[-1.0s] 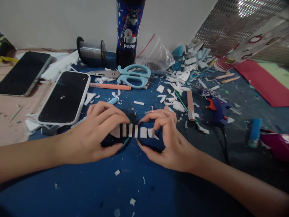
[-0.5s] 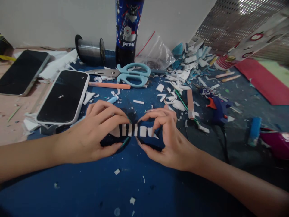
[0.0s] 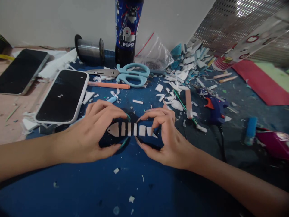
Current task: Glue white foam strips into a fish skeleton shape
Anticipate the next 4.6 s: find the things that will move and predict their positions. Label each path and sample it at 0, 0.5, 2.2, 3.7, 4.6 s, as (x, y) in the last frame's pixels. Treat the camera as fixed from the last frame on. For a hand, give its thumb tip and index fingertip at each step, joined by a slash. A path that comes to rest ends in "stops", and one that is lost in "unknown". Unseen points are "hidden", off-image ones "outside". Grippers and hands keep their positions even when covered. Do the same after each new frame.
spool of clear fishing line: (89, 50) (89, 50) (89, 50) (97, 50) (89, 51)
left hand: (118, 139)/(125, 120) (119, 138)/(125, 121) (109, 111)/(107, 96) (97, 57)/(100, 37) (139, 96)/(137, 89)

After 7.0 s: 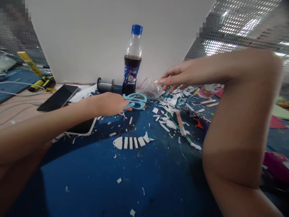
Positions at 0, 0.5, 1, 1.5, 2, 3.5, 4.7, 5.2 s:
spool of clear fishing line: (106, 86) (106, 86) (106, 86) (107, 84) (112, 55) (116, 48) (113, 96) (115, 95)
light blue pen: (113, 112) (122, 111) (120, 113) stops
left hand: (123, 110)/(122, 109) (123, 113)/(126, 111) (103, 84)/(108, 71) (103, 87)/(109, 78) (111, 70)/(113, 55) (115, 60)/(116, 59) (105, 81)/(112, 75) (113, 100)/(120, 86)
right hand: (157, 81)/(162, 84) (157, 81)/(163, 83) (158, 83)/(161, 84) (146, 87)/(153, 90) (116, 74)/(120, 66) (114, 71)/(121, 84) (124, 33)/(129, 63) outside/(142, 42)

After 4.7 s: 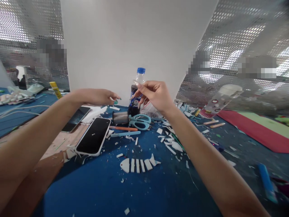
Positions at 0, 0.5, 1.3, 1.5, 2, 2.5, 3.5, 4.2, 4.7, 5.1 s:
left hand: (115, 106)/(120, 100) (120, 122)/(126, 108) (131, 101)/(134, 98) (130, 93)/(130, 97) (119, 71)/(122, 76) (115, 89)/(116, 87) (126, 90)/(124, 92) (128, 102)/(130, 100) (124, 101)/(125, 98) (125, 103)/(118, 103)
right hand: (134, 81)/(136, 95) (145, 68)/(146, 85) (137, 71)/(137, 88) (135, 69)/(138, 86) (121, 93)/(115, 105) (123, 97)/(121, 103) (119, 100)/(120, 107) (132, 92)/(131, 101) (137, 92)/(133, 101) (134, 91)/(130, 103)

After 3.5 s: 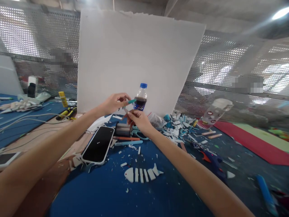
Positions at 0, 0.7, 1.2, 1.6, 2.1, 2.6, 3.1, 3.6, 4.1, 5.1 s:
left hand: (130, 102)/(129, 103) (132, 113)/(133, 111) (128, 112)/(129, 109) (129, 114)/(124, 114) (130, 109)/(124, 110) (132, 109)/(126, 110) (131, 108)/(126, 109) (133, 106)/(126, 108) (132, 105)/(125, 108) (129, 103)/(122, 109)
right hand: (125, 111)/(125, 117) (135, 104)/(134, 112) (140, 104)/(136, 112) (137, 104)/(134, 114) (143, 101)/(137, 103) (138, 103)/(140, 109) (134, 104)/(136, 113) (130, 106)/(130, 115) (128, 109)/(128, 120) (130, 109)/(132, 115)

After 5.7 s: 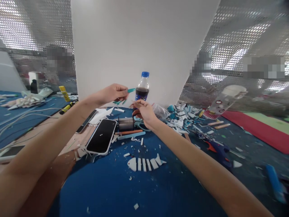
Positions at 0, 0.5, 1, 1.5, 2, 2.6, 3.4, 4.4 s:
left hand: (132, 93)/(124, 101) (118, 67)/(113, 79) (109, 59)/(105, 71) (110, 61)/(105, 71) (110, 69)/(107, 76) (100, 65)/(101, 68) (109, 69)/(110, 75) (110, 67)/(106, 75)
right hand: (132, 101)/(132, 104) (128, 101)/(130, 107) (127, 111)/(126, 108) (123, 110)/(123, 115) (124, 105)/(123, 110) (125, 106)/(126, 110) (127, 101)/(126, 106) (132, 97)/(132, 100)

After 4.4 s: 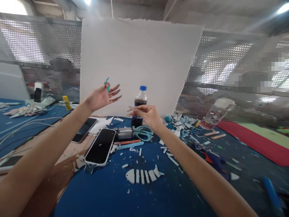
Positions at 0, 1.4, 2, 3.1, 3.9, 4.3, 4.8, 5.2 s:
left hand: (112, 82)/(108, 89) (122, 92)/(119, 99) (129, 118)/(125, 121) (133, 103)/(132, 107) (131, 109)/(131, 104) (130, 109)/(131, 104) (129, 107)/(129, 103) (128, 107)/(128, 104)
right hand: (131, 109)/(131, 112) (134, 114)/(129, 122) (138, 104)/(134, 102) (138, 102)/(136, 109) (137, 105)/(137, 110) (135, 107)/(138, 114) (134, 108)/(137, 114) (131, 111)/(134, 118)

